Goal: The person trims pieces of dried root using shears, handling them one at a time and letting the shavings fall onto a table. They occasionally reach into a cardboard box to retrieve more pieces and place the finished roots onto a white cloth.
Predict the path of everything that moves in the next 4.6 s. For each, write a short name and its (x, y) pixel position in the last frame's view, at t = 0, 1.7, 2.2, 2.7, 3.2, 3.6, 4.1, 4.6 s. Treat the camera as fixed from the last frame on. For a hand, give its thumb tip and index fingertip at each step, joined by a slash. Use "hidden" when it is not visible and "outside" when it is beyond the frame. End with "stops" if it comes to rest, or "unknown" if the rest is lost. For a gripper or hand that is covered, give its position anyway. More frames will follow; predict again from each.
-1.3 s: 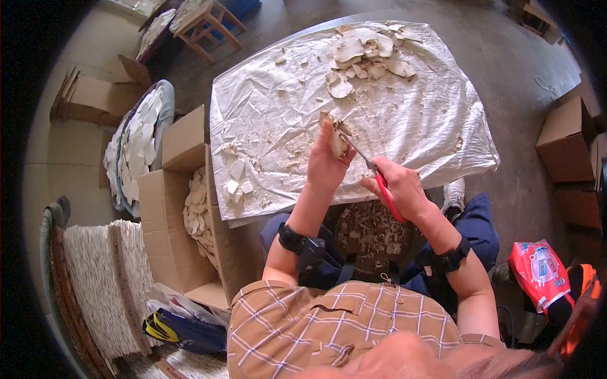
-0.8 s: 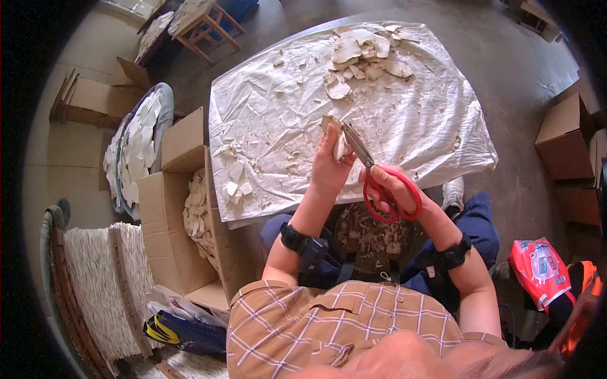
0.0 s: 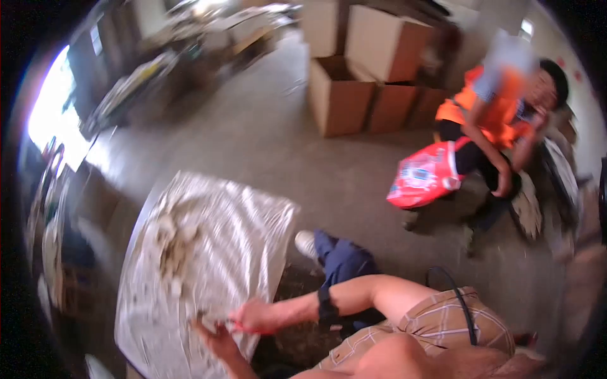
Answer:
red-handled shears: (237, 324) (223, 290) (220, 284) (218, 283) (221, 319) (224, 324) stops
oblong dried root slice: (211, 324) (220, 316) (226, 321) (206, 315) (180, 329) (180, 328) (183, 330) (189, 328)
left hand: (215, 324)/(194, 314) (212, 313)/(209, 305) (228, 317)/(224, 309) (200, 312)/(200, 306) (172, 327)/(177, 322) (172, 328)/(173, 322) (174, 328)/(177, 321) (180, 329)/(183, 323)
right hand: (233, 331)/(239, 322) (220, 293)/(212, 279) (217, 297)/(211, 284) (213, 301)/(207, 286) (217, 334)/(214, 311) (225, 339)/(221, 319) (227, 336)/(225, 320) (227, 334)/(225, 320)

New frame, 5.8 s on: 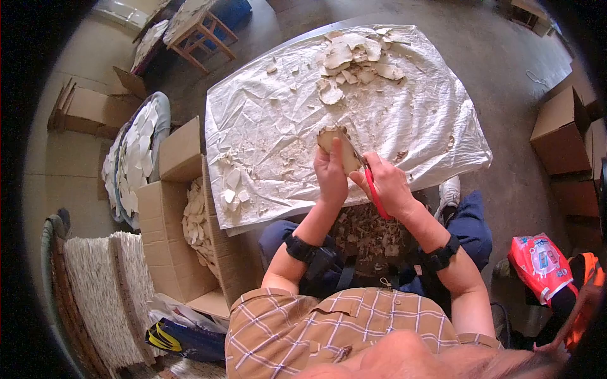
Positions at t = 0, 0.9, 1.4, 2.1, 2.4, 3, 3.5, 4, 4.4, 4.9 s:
red-handled shears: (367, 171) (372, 169) (375, 176) (375, 162) (370, 159) (369, 174) (371, 165) (389, 167) (405, 169) (422, 166)
oblong dried root slice: (339, 149) (334, 170) (331, 173) (342, 173) (329, 153) (312, 148) (310, 142) (351, 173) (382, 186) (382, 154)
left hand: (333, 140)/(342, 138) (336, 169)/(346, 162) (334, 166)/(341, 165) (344, 177)/(344, 166) (332, 149)/(332, 147) (313, 147)/(312, 142) (311, 140)/(312, 136) (348, 164)/(357, 161) (399, 179)/(401, 180) (402, 173)/(403, 171)
right hand: (351, 177)/(366, 159) (366, 178)/(374, 154) (370, 187)/(375, 164) (359, 174)/(368, 157) (353, 166)/(366, 151) (357, 181)/(367, 161) (357, 173)/(371, 163) (379, 163)/(386, 150) (407, 174)/(408, 166) (420, 168)/(422, 167)

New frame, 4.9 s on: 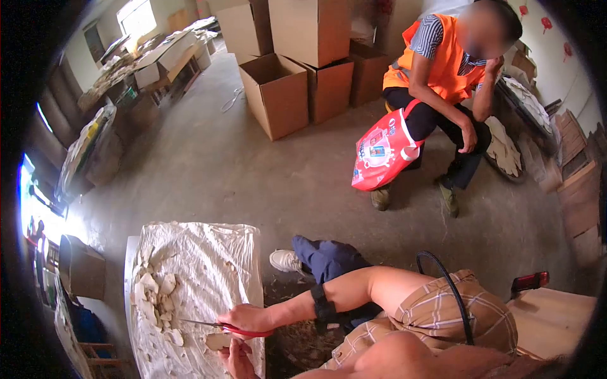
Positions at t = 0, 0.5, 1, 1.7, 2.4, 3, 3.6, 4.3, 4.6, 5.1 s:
red-handled shears: (226, 327) (222, 336) (217, 344) (211, 345) (219, 355) (224, 363) (225, 353) (221, 357) (224, 359) (223, 351)
oblong dried root slice: (219, 341) (204, 360) (198, 374) (226, 365) (205, 376) outside outside (208, 377) outside outside
left hand: (238, 330)/(239, 326) (210, 353)/(215, 354) (203, 370)/(210, 369) (234, 373)/(233, 367) (202, 377)/(200, 374) outside outside/(191, 377) (208, 377)/(205, 371) outside outside
right hand: (226, 331)/(228, 326) (221, 337)/(223, 333) (215, 351)/(209, 341) (217, 359)/(208, 348) (218, 363)/(211, 351) (227, 370)/(217, 358) (225, 363)/(221, 351) (224, 362)/(214, 352) (226, 367)/(219, 355) (225, 361)/(220, 348)

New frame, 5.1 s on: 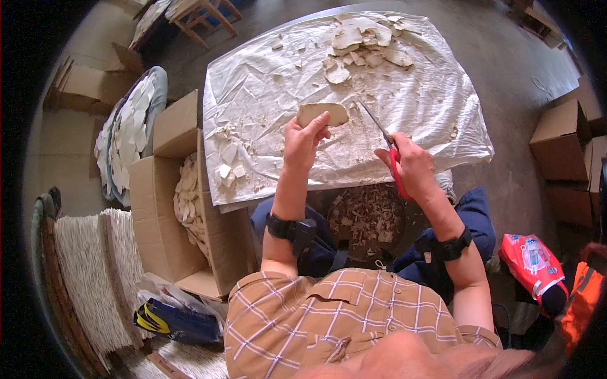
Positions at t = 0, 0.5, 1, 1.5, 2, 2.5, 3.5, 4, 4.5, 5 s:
red-handled shears: (393, 149) (385, 152) (384, 154) (417, 132) (433, 133) (417, 137) (409, 124) (393, 142) (399, 130) (402, 125)
oblong dried root slice: (323, 115) (343, 137) (345, 142) hidden hidden hidden hidden hidden hidden hidden
large dried root slice: (336, 71) (336, 71) (336, 71) (336, 71) (342, 69) (327, 67) (383, 130) (359, 126) (364, 149) (351, 110)
left hand: (326, 116)/(323, 114) (346, 138)/(348, 134) (351, 144)/(354, 140) (226, 131)/(229, 128) (341, 81)/(337, 73) (294, 76)/(301, 77) (368, 113)/(373, 111) (354, 109)/(357, 105) (368, 139)/(370, 132) (353, 110)/(353, 100)
right hand: (379, 153)/(392, 143) (375, 156)/(388, 138) (375, 157)/(386, 145) (399, 133)/(412, 127) (418, 136)/(428, 131) (403, 140)/(416, 134) (387, 129)/(397, 117) (378, 146)/(395, 129) (380, 140)/(389, 125) (380, 125)/(390, 118)

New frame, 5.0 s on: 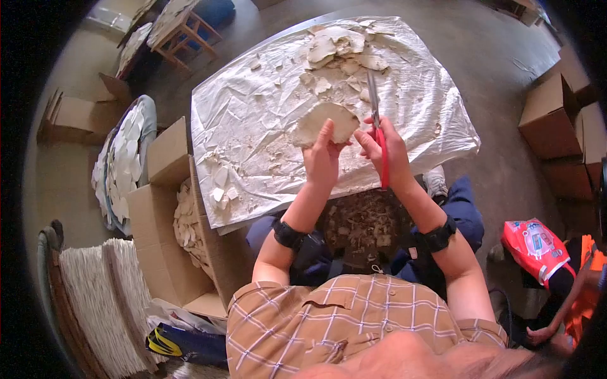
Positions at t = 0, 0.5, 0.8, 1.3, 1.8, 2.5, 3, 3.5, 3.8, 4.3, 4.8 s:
red-handled shears: (378, 131) (366, 145) (369, 150) (369, 145) (368, 152) (402, 124) (381, 128) (379, 132) (392, 124) (373, 124) (413, 129)
large dried root slice: (323, 125) (317, 119) (319, 119) (312, 121) (314, 125) (350, 138) (342, 143) (334, 143) (290, 130) (246, 142) hidden
broken half of root slice: hidden hidden hidden hidden hidden hidden hidden (366, 142) (376, 124) (349, 143) (349, 143)
left hand: (329, 123)/(328, 113) (318, 120)/(318, 110) (320, 121)/(321, 111) (320, 127)/(317, 112) (321, 127)/(320, 115) (344, 149)/(347, 136) (342, 141)/(344, 135) (339, 144)/(342, 135) (311, 131)/(305, 126) (272, 138)/(264, 138) (183, 179)/(187, 173)
right hand: (356, 134)/(367, 126) (350, 153)/(368, 132) (355, 154)/(370, 135) (355, 150)/(370, 131) (353, 159)/(367, 141) (380, 127)/(389, 111) (362, 139)/(365, 121) (361, 138)/(359, 125) (372, 125)/(379, 114) (356, 132)/(362, 117) (400, 124)/(399, 115)

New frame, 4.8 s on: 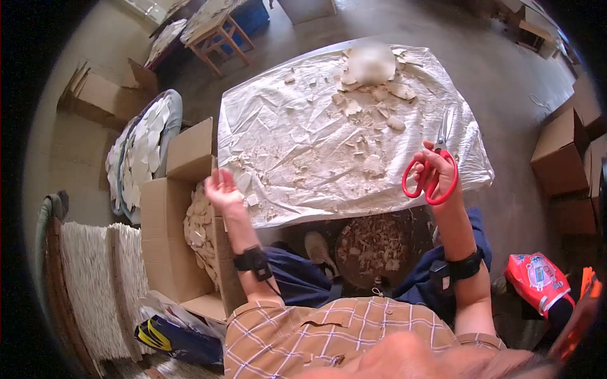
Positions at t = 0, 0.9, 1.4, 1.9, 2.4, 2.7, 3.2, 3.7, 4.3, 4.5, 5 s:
red-handled shears: (437, 157) (453, 168) (436, 175) (431, 173) (429, 168) (424, 163) (441, 166) (451, 164) (460, 172) (472, 175) (471, 174)
small angular root piece: (352, 108) (352, 108) (358, 111) (369, 114) (386, 171) (391, 170) hidden hidden hidden hidden hidden
small oval root piece: (396, 123) (396, 123) (396, 123) (396, 123) (396, 123) (396, 123) (396, 123) (399, 123) (396, 139) stops
left hand: (207, 177)/(213, 171) (351, 104)/(348, 105) (367, 117)/(357, 109) (372, 113)/(373, 111) (391, 170)/(393, 165) (393, 177)/(398, 165) (218, 199)/(222, 194) (398, 136)/(398, 124) (380, 117)/(375, 99) (365, 96)/(358, 75) (358, 87)/(357, 68)
right hand: (427, 151)/(426, 144) (444, 165)/(440, 155) (426, 178)/(422, 168) (421, 176)/(417, 167) (418, 167)/(416, 160) (408, 168)/(412, 154) (428, 166)/(428, 155) (439, 167)/(439, 154) (449, 177)/(447, 162) (460, 178)/(458, 165) (460, 176)/(459, 166)

